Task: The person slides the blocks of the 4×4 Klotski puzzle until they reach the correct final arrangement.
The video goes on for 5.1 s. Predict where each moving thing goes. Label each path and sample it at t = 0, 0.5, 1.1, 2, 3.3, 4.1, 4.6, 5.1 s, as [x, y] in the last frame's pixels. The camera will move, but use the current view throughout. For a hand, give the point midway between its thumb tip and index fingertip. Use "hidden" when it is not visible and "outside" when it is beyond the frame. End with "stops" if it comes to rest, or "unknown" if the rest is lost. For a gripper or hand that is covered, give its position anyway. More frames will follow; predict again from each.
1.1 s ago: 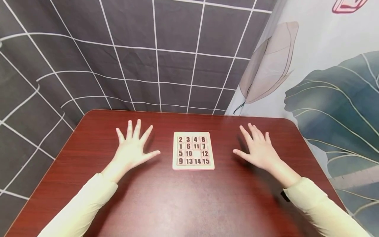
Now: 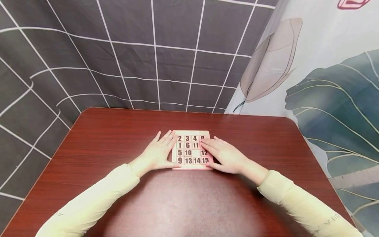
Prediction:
number 11 tile: [195, 145] [195, 147] [196, 152] stops
number 7 tile: [204, 146] [204, 146] [204, 146] [203, 147] [195, 146] stops
right hand: [206, 154] [201, 158] [201, 165] [209, 157] [210, 163] [208, 157] [212, 171] [210, 163]

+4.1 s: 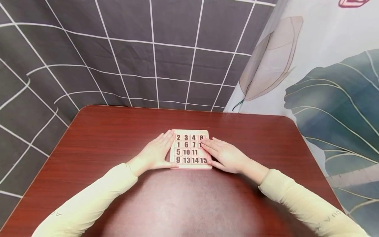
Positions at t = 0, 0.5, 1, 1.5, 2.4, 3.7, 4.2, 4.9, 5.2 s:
number 15 tile: [204, 160] [204, 160] [203, 152] stops
number 14 tile: [195, 160] [195, 160] [195, 160] [195, 160] [203, 160] hidden hidden hidden hidden
number 13 tile: [187, 160] [187, 160] [187, 160] [187, 160] [187, 160] [194, 160] hidden hidden hidden
number 9 tile: [178, 160] [178, 160] [178, 160] [178, 160] [178, 160] [178, 160] [178, 159] [186, 160] [186, 160]
right hand: [207, 155] [210, 170] [208, 161] [203, 169] [208, 170] [202, 169] [188, 169] [195, 169] [190, 165]

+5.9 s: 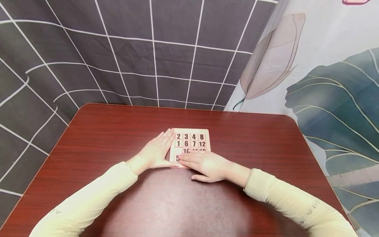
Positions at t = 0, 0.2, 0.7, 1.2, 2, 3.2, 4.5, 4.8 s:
number 1 tile: [178, 144] [178, 144] [179, 144] [178, 150] stops
number 3 tile: [187, 136] [187, 136] [187, 136] [187, 136] hidden [186, 136] [179, 136] [179, 136]
right hand: [188, 170] [188, 169] [186, 152] [186, 159] [185, 146] [191, 145] [198, 146] [196, 147]

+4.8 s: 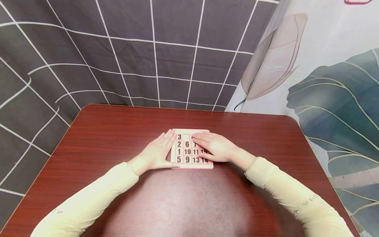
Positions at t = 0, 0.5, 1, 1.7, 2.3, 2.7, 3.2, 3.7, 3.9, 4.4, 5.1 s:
right hand: [197, 148] [192, 147] [208, 145] [201, 146] [207, 153] [207, 148] [206, 148] [209, 160] [208, 157] [208, 154] [210, 168]

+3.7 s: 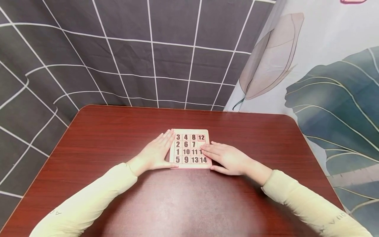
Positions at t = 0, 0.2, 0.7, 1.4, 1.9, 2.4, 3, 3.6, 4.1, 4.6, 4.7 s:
number 15 tile: [203, 152] [202, 149] [202, 144] stops
number 14 tile: [203, 160] [203, 160] [203, 160] [203, 159] [203, 152] [202, 152] [202, 152] [202, 152] [202, 152] hidden hidden
number 13 tile: [195, 160] [195, 160] [195, 160] [195, 160] [195, 160] [195, 159] [203, 160] hidden hidden hidden hidden
number 9 tile: [187, 160] [187, 160] [187, 160] [187, 160] [187, 160] [187, 160] [187, 160] [186, 159] [195, 160] hidden hidden
right hand: [208, 160] [207, 157] [207, 154] [209, 167] [207, 161] [204, 170] [211, 170] [196, 171] [204, 170] [191, 170] [188, 170]

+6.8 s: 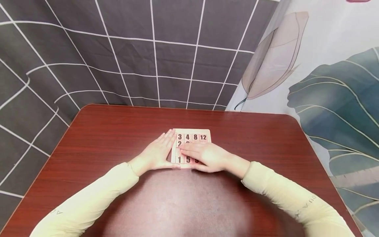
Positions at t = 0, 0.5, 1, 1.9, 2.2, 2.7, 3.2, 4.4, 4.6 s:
number 2 tile: [179, 144] [180, 145] [179, 152] stops
number 4 tile: [188, 137] [188, 137] [188, 137] [188, 137] [188, 137] [187, 137] [180, 138] stops
right hand: [188, 159] [186, 152] [187, 160] [186, 150] [187, 154] [194, 146] [187, 146] [199, 146] [196, 146]

